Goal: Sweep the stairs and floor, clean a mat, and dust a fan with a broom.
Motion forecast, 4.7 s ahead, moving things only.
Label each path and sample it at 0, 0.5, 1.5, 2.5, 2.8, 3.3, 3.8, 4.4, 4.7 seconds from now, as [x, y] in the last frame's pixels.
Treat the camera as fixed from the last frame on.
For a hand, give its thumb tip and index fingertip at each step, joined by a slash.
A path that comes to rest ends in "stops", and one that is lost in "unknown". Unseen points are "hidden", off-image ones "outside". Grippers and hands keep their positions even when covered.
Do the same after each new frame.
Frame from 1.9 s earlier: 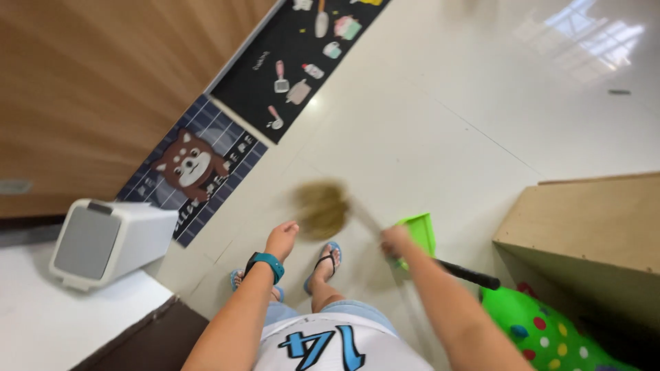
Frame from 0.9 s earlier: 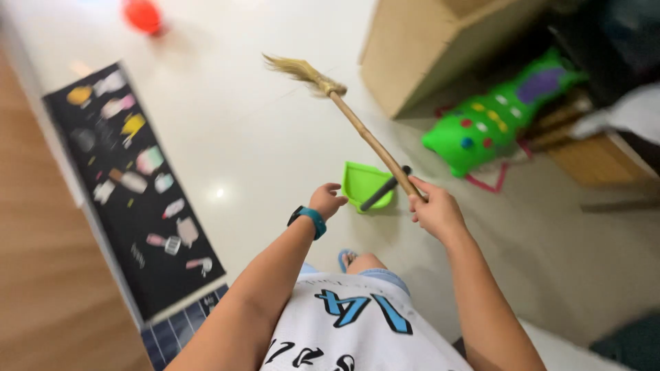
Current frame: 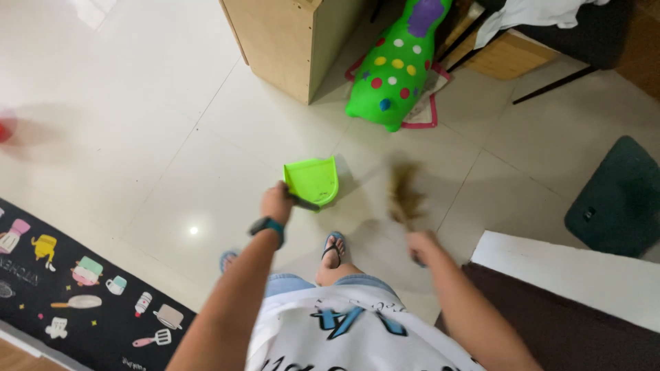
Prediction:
straw broom with wooden handle: [406, 214] [394, 245] [361, 24] [302, 175] [143, 113] [171, 170] [199, 63] outside outside
green dustpan with black handle: [311, 182] [226, 167] [218, 146] [153, 166] [103, 180] [76, 179] [33, 131] [40, 49] [6, 14]
left hand: [293, 197]/[287, 189] [186, 203]/[191, 191] [161, 183]/[163, 174] [92, 220]/[95, 209] [51, 229]/[55, 219] [40, 231]/[41, 220] [21, 172]/[14, 161] [25, 87]/[25, 81] outside
right hand: [409, 241]/[408, 246] [390, 283]/[391, 293] [365, 100]/[366, 94] [285, 190]/[286, 192] [194, 155]/[195, 159] [196, 190]/[197, 195] [213, 111]/[214, 115] outside outside

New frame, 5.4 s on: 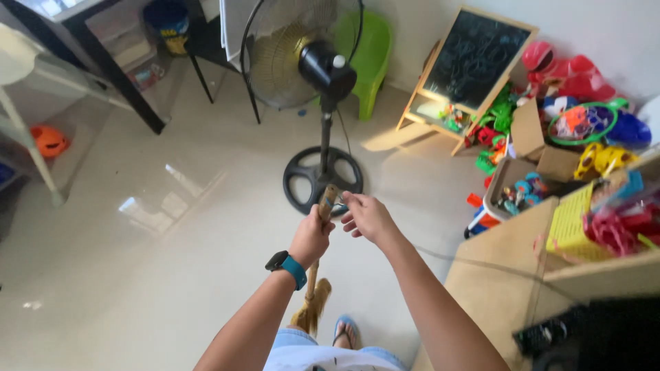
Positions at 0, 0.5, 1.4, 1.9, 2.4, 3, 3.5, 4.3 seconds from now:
straw broom with wooden handle: [312, 273] [317, 151] [356, 116] [368, 196] [335, 173] [347, 146] [354, 205] [386, 138]
black standing fan with yellow blades: [325, 98] [322, 69] [321, 92] stops
left hand: [331, 223]/[323, 218] [327, 113]/[321, 109] [354, 124]/[354, 117] [332, 175]/[339, 184] [303, 179]/[310, 181] [280, 147]/[279, 152] [285, 147]/[282, 152] [278, 164]/[277, 175]
right hand: [347, 193]/[344, 204] [348, 72]/[350, 65] [358, 157]/[353, 162] [380, 195]/[378, 204] [330, 188]/[333, 175] [359, 185]/[366, 182] [366, 226]/[369, 226] [388, 182]/[402, 170]

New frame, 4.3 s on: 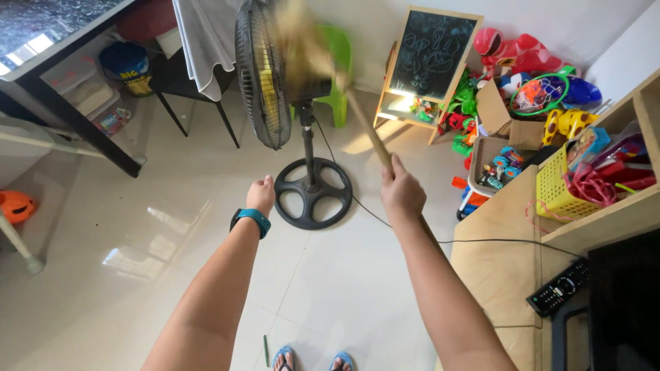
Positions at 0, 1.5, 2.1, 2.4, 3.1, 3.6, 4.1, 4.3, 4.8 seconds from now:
straw broom with wooden handle: [369, 129] [221, 189] [235, 130] [216, 139] [159, 169] [156, 159] [144, 116] [172, 142] [160, 145]
left hand: [269, 175]/[270, 187] [175, 175]/[184, 189] [206, 134]/[210, 149] [212, 116]/[217, 128] [211, 134]/[214, 146] [194, 145]/[197, 158] [200, 116]/[201, 128] [191, 108]/[191, 122] [201, 114]/[201, 127]
right hand: [380, 169]/[390, 156] [226, 211]/[242, 206] [245, 170]/[257, 177] [227, 172]/[239, 171] [138, 200]/[157, 207] [129, 191]/[146, 195] [116, 134]/[131, 141] [150, 156]/[154, 167] [136, 156]/[148, 164]

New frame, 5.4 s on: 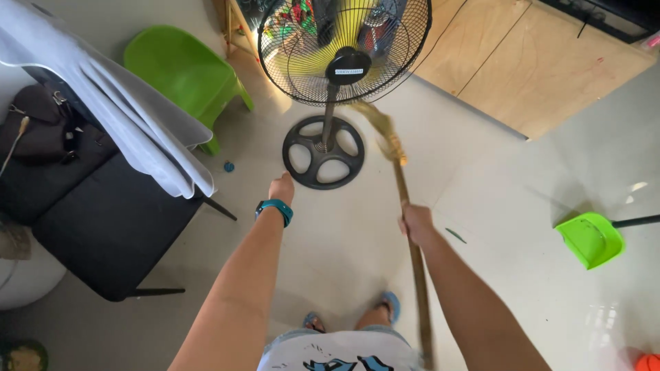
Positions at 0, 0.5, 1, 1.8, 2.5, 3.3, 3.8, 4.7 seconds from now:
straw broom with wooden handle: [403, 196] [447, 105] [443, 62] [520, 29] [535, 44] [375, 31] [337, 48] [335, 32]
black standing fan with yellow blades: [345, 70] [345, 70] [339, 76] [417, 21] [449, 35] [477, 62] stops
left hand: [285, 171]/[288, 185] [275, 113]/[288, 125] [251, 81]/[266, 75] [332, 14]/[344, 8] [372, 11]/[382, 9] [325, 33]/[335, 49] [299, 38]/[310, 51] [307, 45]/[307, 55]
right hand: [403, 202]/[400, 211] [438, 112]/[432, 114] [449, 62]/[424, 58] [520, 9]/[503, 3] [536, 34]/[530, 28] [377, 48]/[376, 49] [342, 60]/[341, 64] [345, 48]/[347, 48]

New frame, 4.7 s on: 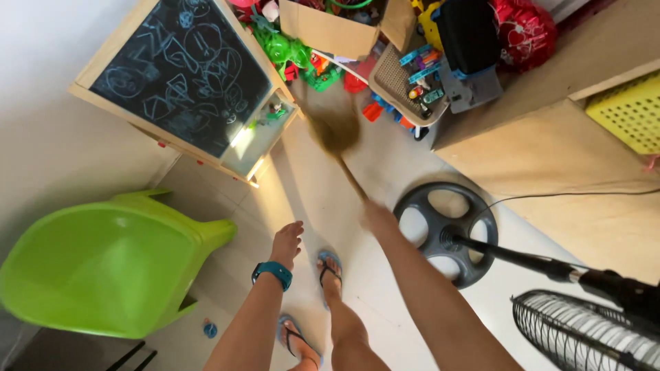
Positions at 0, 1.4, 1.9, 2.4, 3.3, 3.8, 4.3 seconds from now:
straw broom with wooden handle: [348, 172] [277, 188] [322, 220] [327, 255] [256, 358] [171, 216] [172, 215]
green plastic child's chair: [108, 268] [108, 268] [108, 268] [108, 268] [108, 268] [108, 268] [139, 264]
left hand: [299, 223]/[300, 222] [273, 235]/[269, 232] [286, 257]/[282, 254] [296, 289]/[290, 283] [222, 355]/[226, 351] [117, 273]/[106, 272] [73, 260]/[51, 248]
right hand: [363, 214]/[366, 203] [293, 218]/[295, 203] [376, 260]/[375, 245] [368, 292]/[366, 278] outside [198, 228]/[207, 232] [201, 221]/[210, 219]

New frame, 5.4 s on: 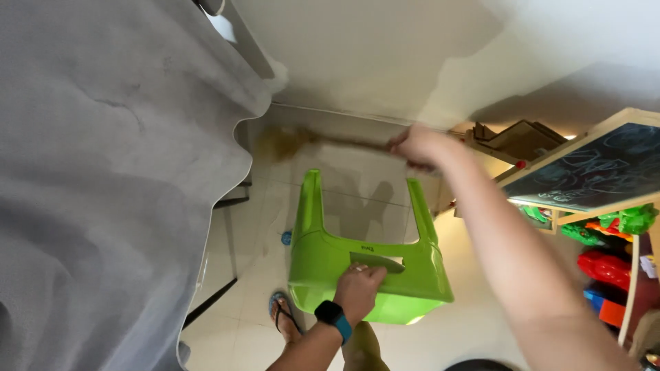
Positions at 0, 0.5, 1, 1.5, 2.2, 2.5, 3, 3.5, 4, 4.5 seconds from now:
straw broom with wooden handle: [345, 142] [433, 133] [454, 192] [431, 215] [338, 289] [318, 260] [333, 226] [322, 246] [327, 309] outside
green plastic child's chair: [366, 266] [366, 235] [353, 175] [349, 180] stops
small blue yo-yo: [287, 238] [287, 238] [287, 238] [287, 238] [287, 238] [287, 238] [289, 237] [267, 297] outside outside
left hand: [366, 281]/[378, 275] [352, 216]/[363, 210] [351, 130]/[359, 122] [350, 160]/[359, 147] [281, 302]/[279, 288] [275, 293]/[272, 282] [292, 246]/[295, 226] [284, 268]/[284, 260] outside/[237, 364] outside
right hand: [393, 150]/[387, 149] [500, 155]/[498, 152] [478, 240]/[474, 246] [444, 270]/[445, 264] [341, 318]/[338, 317] [328, 304]/[335, 290] [330, 257]/[341, 243] [328, 298]/[338, 281] [337, 355]/[339, 346] outside

